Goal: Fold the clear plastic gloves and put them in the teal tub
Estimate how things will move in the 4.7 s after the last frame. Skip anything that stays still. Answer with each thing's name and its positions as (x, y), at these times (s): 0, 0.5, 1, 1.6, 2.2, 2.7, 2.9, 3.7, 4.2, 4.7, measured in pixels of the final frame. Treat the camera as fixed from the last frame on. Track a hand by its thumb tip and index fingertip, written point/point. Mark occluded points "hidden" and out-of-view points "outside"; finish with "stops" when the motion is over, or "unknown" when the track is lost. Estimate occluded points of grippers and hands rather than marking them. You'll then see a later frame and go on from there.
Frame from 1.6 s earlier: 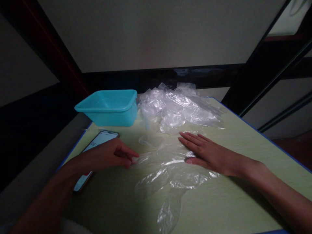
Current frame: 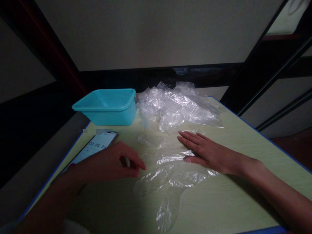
clear plastic glove: (175, 169) (177, 169) (177, 167) (177, 168) (177, 165) (178, 163) (179, 160) (185, 172) (185, 180) (185, 178)
left hand: (140, 175)/(145, 174) (169, 228)/(176, 227) outside/(166, 224) (156, 227)/(158, 224) (158, 185)/(162, 192) (166, 175)/(175, 173) (177, 219)/(186, 178) (180, 221)/(193, 199) (169, 183)/(177, 165) (164, 179)/(177, 164)

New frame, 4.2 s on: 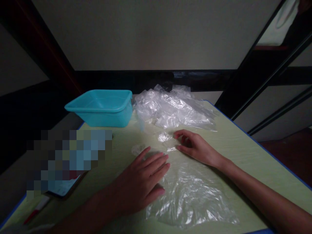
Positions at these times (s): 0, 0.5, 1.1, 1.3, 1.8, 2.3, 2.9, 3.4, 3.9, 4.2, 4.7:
clear plastic glove: (178, 183) (178, 182) (180, 182) (180, 182) (179, 180) (174, 175) (172, 176) stops
left hand: (162, 186)/(170, 168) (158, 182)/(170, 167) (157, 183)/(166, 173) (155, 172)/(165, 165) (158, 180)/(170, 169) (160, 174)/(169, 169) (157, 167)/(160, 174) (151, 165)/(158, 169) (150, 165)/(157, 169) (155, 170)/(163, 162) (156, 174)/(164, 161)
right hand: (177, 146)/(174, 138) (177, 145)/(173, 134) (187, 154)/(171, 141) (185, 152)/(171, 146) (195, 141)/(182, 130) (198, 139)/(186, 134) (196, 141)/(183, 135) (191, 144)/(183, 142) (188, 148)/(176, 146) (186, 149)/(172, 147) (200, 146)/(183, 139)

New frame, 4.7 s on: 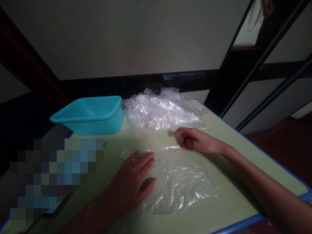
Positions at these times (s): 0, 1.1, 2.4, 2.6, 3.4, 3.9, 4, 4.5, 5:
clear plastic glove: (166, 178) (163, 177) (173, 186) (177, 186) (173, 192) (172, 190) (172, 190) (165, 191) (163, 190)
left hand: (150, 177)/(158, 164) (138, 164)/(147, 156) (161, 213)/(175, 179) (163, 230)/(181, 193) outside/(177, 209) outside/(174, 206) (163, 232)/(174, 206) (147, 174)/(159, 162) (140, 164)/(151, 163)
right hand: (191, 145)/(175, 139) (190, 144)/(180, 145) (187, 143)/(176, 145) (184, 145)/(168, 146) (182, 146)/(168, 146) (171, 159)/(154, 153) (168, 161)/(152, 153) (175, 150)/(161, 141) (174, 156)/(166, 151)

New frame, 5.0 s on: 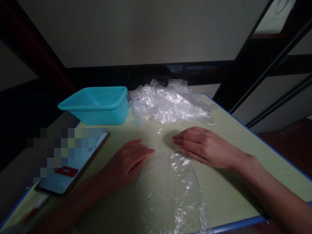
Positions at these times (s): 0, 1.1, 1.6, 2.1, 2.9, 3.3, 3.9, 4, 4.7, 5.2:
clear plastic glove: (168, 182) (167, 185) (167, 187) (167, 186) (165, 186) (164, 185) (164, 185) (163, 185) (167, 166) (166, 147)
left hand: (145, 155)/(155, 155) (147, 155)/(153, 158) (147, 157)/(154, 160) (147, 157)/(153, 160) (147, 162)/(153, 168) (148, 163)/(153, 169) (144, 164)/(152, 166) (144, 165)/(152, 166) (133, 169)/(150, 157) (143, 168)/(148, 151)

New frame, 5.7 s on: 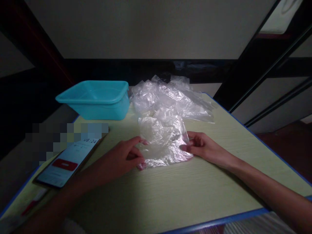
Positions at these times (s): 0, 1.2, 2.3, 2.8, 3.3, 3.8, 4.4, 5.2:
clear plastic glove: (165, 140) (163, 145) (166, 146) (163, 146) (175, 165) (176, 167) (174, 160) (171, 154)
left hand: (146, 160)/(150, 145) (143, 161)/(141, 127) (157, 171)/(161, 145) (159, 164)/(158, 141) (166, 191)/(174, 161) (167, 191)/(177, 158) (157, 174)/(166, 151) (160, 184)/(172, 158)
right hand: (178, 150)/(182, 147) (182, 150)/(182, 135) (182, 142)/(177, 133) (179, 164)/(168, 149) (178, 171)/(166, 148) (176, 163)/(166, 138) (203, 138)/(191, 139) (197, 146)/(185, 145)

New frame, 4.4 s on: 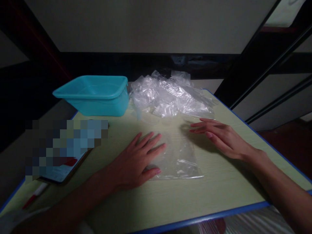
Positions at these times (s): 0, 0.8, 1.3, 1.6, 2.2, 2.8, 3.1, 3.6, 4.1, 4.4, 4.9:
clear plastic glove: (174, 156) (171, 150) (170, 151) (170, 151) (168, 149) (169, 150) (169, 150) (167, 154) stops
left hand: (157, 169)/(166, 147) (159, 179)/(171, 154) (162, 192)/(175, 162) (161, 194)/(175, 162) (173, 199)/(184, 165) unknown
right hand: (204, 134)/(191, 135) (197, 142)/(185, 141) (197, 141)/(186, 140) (197, 142)/(186, 141) (198, 142)/(187, 140) (197, 142)/(187, 140) (196, 142)/(186, 140) (187, 162)/(171, 144) (186, 175)/(169, 147) (187, 178)/(170, 148) (189, 173)/(172, 140)

